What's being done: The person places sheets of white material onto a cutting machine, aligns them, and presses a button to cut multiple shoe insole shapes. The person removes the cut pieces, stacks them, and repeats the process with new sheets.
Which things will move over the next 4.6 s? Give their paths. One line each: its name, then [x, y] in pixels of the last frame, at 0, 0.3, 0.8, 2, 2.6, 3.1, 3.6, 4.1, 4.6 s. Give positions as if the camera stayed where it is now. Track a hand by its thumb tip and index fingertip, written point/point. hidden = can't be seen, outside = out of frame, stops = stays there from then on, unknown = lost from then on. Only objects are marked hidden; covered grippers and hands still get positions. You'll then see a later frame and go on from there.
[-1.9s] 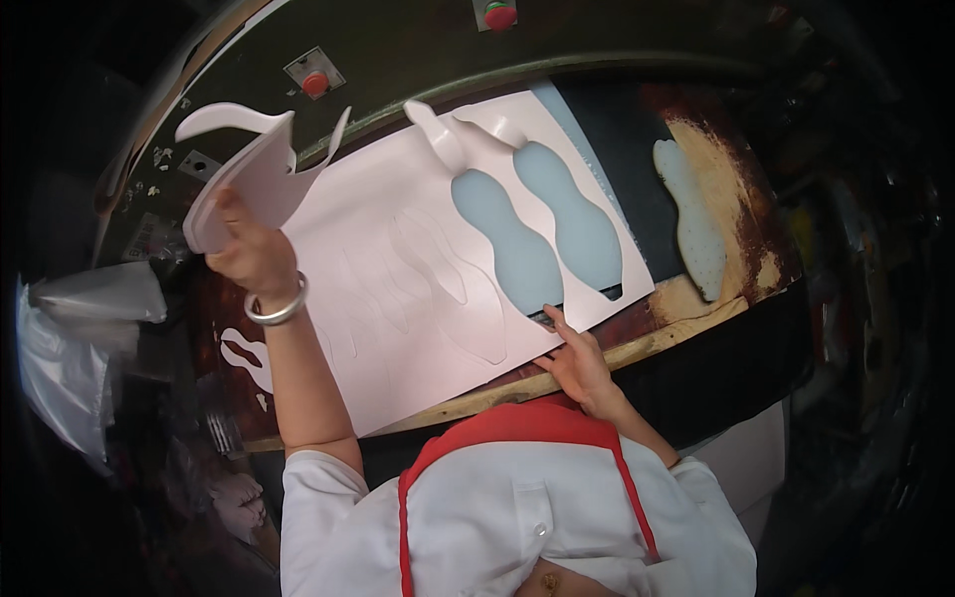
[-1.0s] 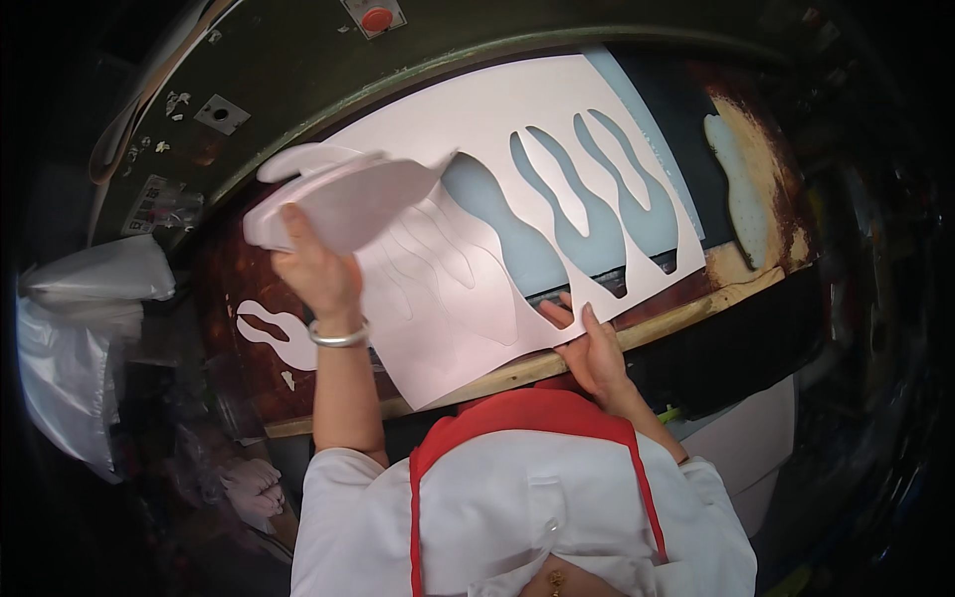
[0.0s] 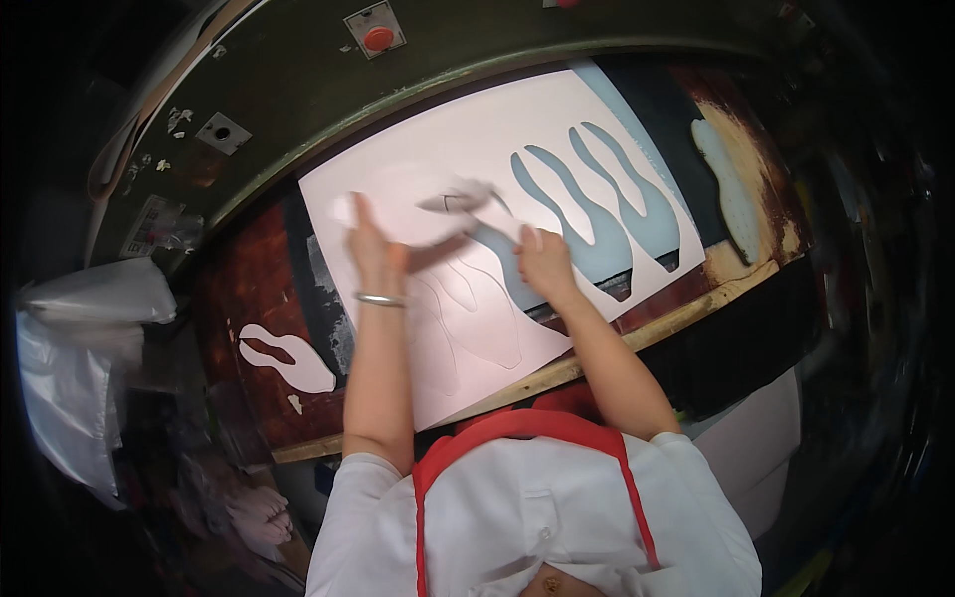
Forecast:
pale pink material sheet: [492, 239] [494, 240] [488, 236] [477, 238] [471, 235] [462, 239] [456, 234] [456, 214] [465, 218]
stack of pink cut shoe pieces: [418, 209] [348, 177] [201, 187] [246, 246] [411, 266] [369, 276] [415, 308] [238, 283] [353, 266]
left hand: [345, 188]/[363, 186] [281, 173]/[295, 161] [163, 212]/[181, 198] [179, 281]/[195, 255] [352, 250]/[363, 242] [363, 327]/[357, 298] [422, 361]/[420, 339] [145, 345]/[157, 316] [253, 274]/[274, 258]
right hand: [511, 227]/[513, 253] [529, 246]/[529, 279] [511, 235]/[521, 247] [541, 321]/[550, 313] [422, 273]/[448, 288] [466, 318]/[488, 359] [460, 310]/[469, 363] [481, 359]/[492, 352] [369, 271]/[391, 284]

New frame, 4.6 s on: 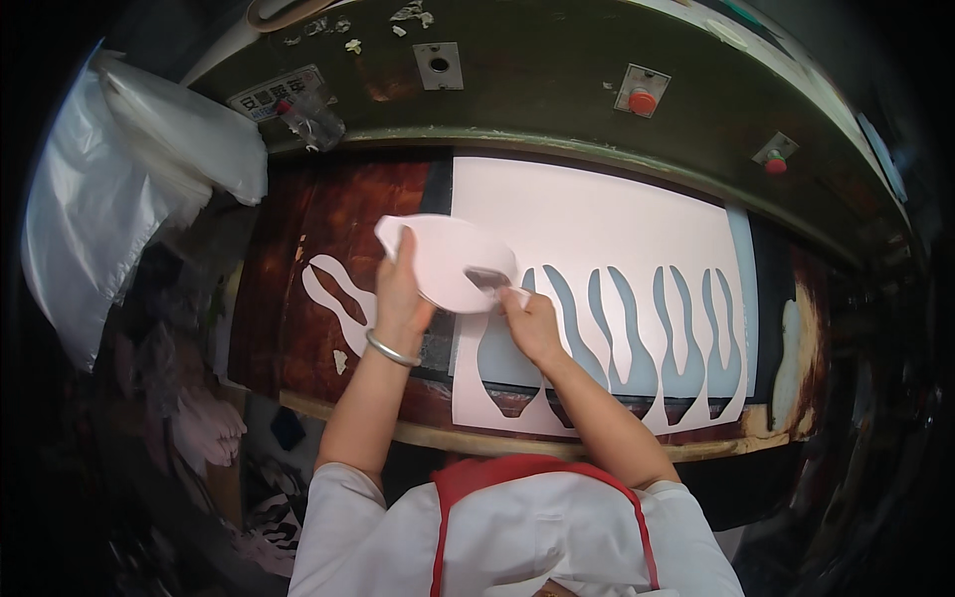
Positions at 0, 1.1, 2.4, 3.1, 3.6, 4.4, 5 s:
pale pink material sheet: [600, 291] [600, 291] [614, 310] [620, 297] [608, 287] [613, 274] [620, 322]
sole-shaped cutting die: [786, 366] [786, 366] [786, 366] [778, 352] [781, 351] [534, 239] [541, 309]
stack of pink cut shoe pieces: [451, 263] [311, 249] [368, 280] stops
left hand: [393, 225]/[417, 222] [217, 237]/[246, 233] [445, 363]/[424, 342] [434, 322]/[420, 317] [446, 262]/[442, 254] [489, 287]/[481, 261] [479, 315]/[474, 303]
right hand: [502, 291]/[505, 310] [375, 315]/[367, 270] [733, 374]/[733, 379] [748, 404]/[775, 388] [764, 397]/[794, 376] [518, 291]/[551, 248] [757, 286]/[790, 288]

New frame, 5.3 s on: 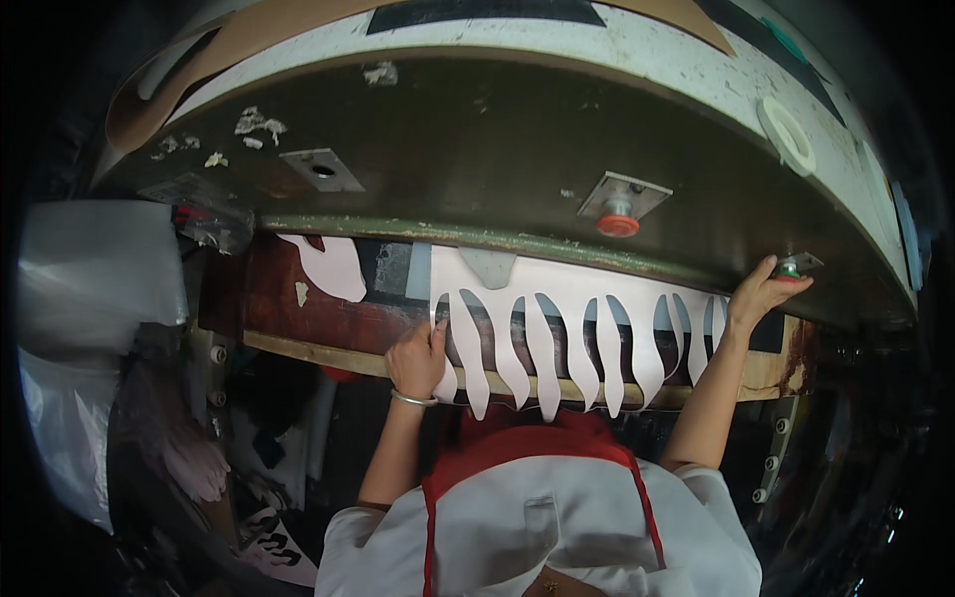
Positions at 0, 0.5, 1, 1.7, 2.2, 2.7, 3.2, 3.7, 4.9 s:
pale pink material sheet: [575, 313] [561, 293] [524, 359] [539, 355] [554, 377] [557, 381] [572, 381] [567, 412] [561, 361]
sole-shaped cutting die: [488, 266] [488, 266] [488, 266] [514, 308] [523, 333] [523, 333] [523, 333] [528, 384] [608, 308]
worn red-brown sliding press table: [515, 313] [491, 263] [427, 350] [477, 366] [518, 385] [544, 384] [549, 391] [521, 429] [574, 357]
left hand: [444, 325]/[430, 340] [436, 272]/[425, 280] [414, 380]/[401, 376] [409, 425]/[401, 432] [409, 417]/[400, 426] [410, 385]/[405, 401] [413, 416]/[411, 429] [416, 501]/[410, 502] [412, 365]/[406, 368]
right hand: [769, 255]/[808, 282] [734, 328]/[757, 326] [618, 336]/[639, 318] [502, 392]/[536, 349] [705, 292]/[748, 295] [713, 326]/[746, 323] [725, 378]/[729, 375] [536, 458]/[569, 390] [728, 264]/[781, 261]

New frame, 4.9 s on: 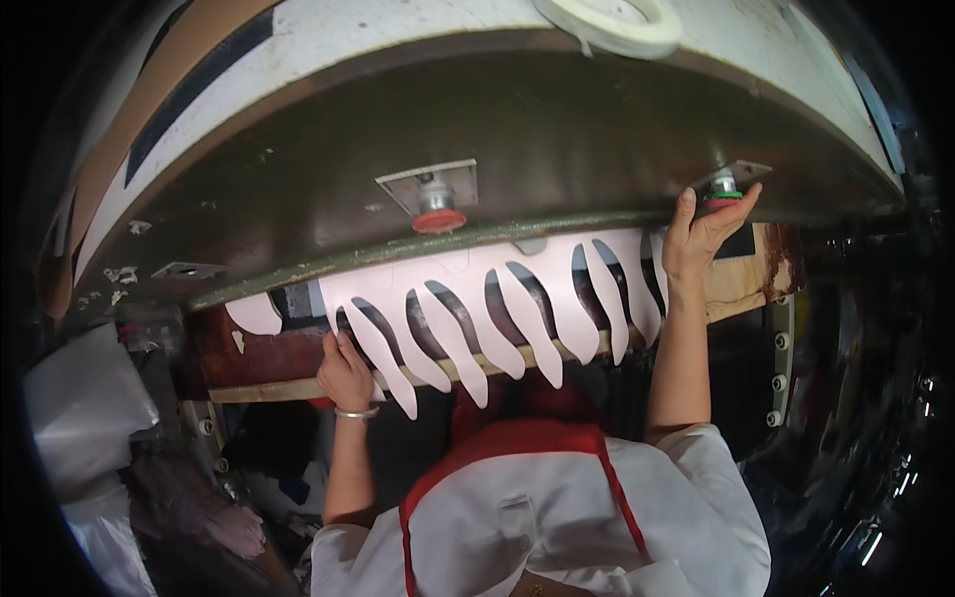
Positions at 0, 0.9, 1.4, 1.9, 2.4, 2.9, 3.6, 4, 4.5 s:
pale pink material sheet: [492, 298] [500, 341] [500, 347] [487, 307] [481, 282] [497, 315] [500, 352] [489, 313] [459, 261]
sole-shaped cutting die: [530, 246] [511, 291] [588, 307] [569, 228] [569, 228] [575, 258] [651, 342] [655, 257] [629, 234]
worn red-brown sliding press table: [492, 306] [502, 347] [500, 364] [494, 309] [480, 295] [498, 321] [521, 376] [507, 321] [470, 266]
left hand: [343, 333]/[341, 333] [358, 421]/[350, 408] [368, 453]/[360, 438] [330, 353]/[321, 342] [309, 316]/[311, 311] [326, 380]/[335, 386] [345, 477]/[355, 486] [319, 404]/[328, 414] [281, 271]/[288, 279]
right hand: [677, 193]/[749, 193] [507, 363]/[538, 307] [582, 378]/[624, 325] [669, 144]/[754, 150] [658, 240]/[660, 245] [590, 298]/[634, 250] [631, 400]/[679, 359] [643, 279]/[691, 247] [609, 202]/[632, 191]

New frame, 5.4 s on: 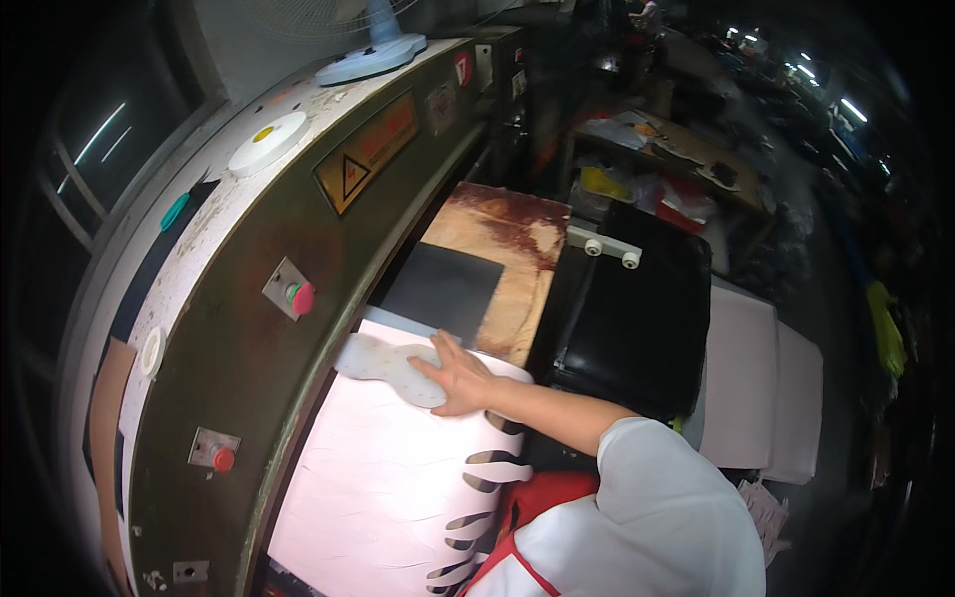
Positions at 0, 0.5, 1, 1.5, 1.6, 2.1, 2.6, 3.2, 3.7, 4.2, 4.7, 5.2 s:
pale pink material sheet: [395, 470] [397, 453] [394, 461] [397, 473] [399, 482] [380, 484] [384, 484] [379, 494] [375, 496] [371, 509] [356, 514] [351, 510]
sole-shaped cutting die: [391, 369] [449, 333] [507, 298] stops
stack of pink cut shoe pieces: hidden hidden hidden [211, 475] [294, 449] [433, 420] [434, 473] [184, 501] [444, 509] outside [437, 534] outside
worn red-brown sliding press table: [425, 403] [394, 476] stops
left hand: outside [377, 520]/[369, 504] [515, 415]/[493, 385] [221, 489]/[215, 471] [349, 461]/[332, 443] [413, 439]/[409, 441] [451, 514]/[437, 495] [164, 567]/[156, 549] [467, 569]/[446, 557] outside outside unknown
right hand: [439, 408]/[418, 357] [504, 362]/[486, 324] [514, 392]/[490, 360] [518, 392]/[504, 379] [499, 427]/[498, 424] [473, 408]/[494, 425] [453, 472]/[489, 491] [482, 522]/[483, 512] [463, 533]/[472, 532] [466, 574]/[459, 567] [434, 583]/[441, 584] [443, 517]/[442, 518]

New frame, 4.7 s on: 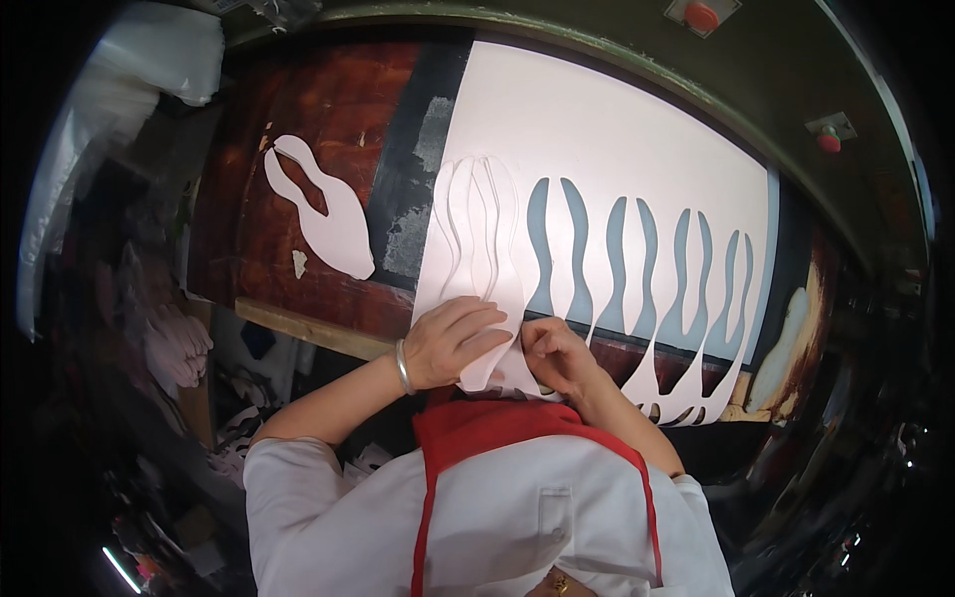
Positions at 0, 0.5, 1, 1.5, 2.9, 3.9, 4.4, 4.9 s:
pale pink material sheet: [597, 231] [592, 220] [582, 219] [604, 223] [607, 233] [627, 228] [638, 204] [641, 228]
sole-shaped cutting die: [780, 351] [780, 351] [780, 351] [780, 351] [625, 235] [590, 157] stops
stack of pink cut shoe pieces: [485, 276] [215, 99] [351, 203] [322, 177] stops
worn red-brown sliding press table: [522, 216] [522, 216] [522, 216] [522, 216] [522, 216] [549, 255] [546, 245] [547, 245]
left hand: [498, 365]/[501, 331] [78, 137]/[97, 118] [364, 242]/[357, 218] [434, 294]/[413, 272] [464, 226]/[442, 203] [449, 169]/[436, 145] [457, 166]/[451, 175] [442, 220]/[436, 237]
right hand: [535, 346]/[536, 355] [624, 340]/[625, 339] [619, 339]/[616, 332] [734, 345]/[749, 344] [619, 317]/[655, 246] [825, 227]/[854, 244] [796, 259]/[822, 269] [783, 317]/[780, 318]

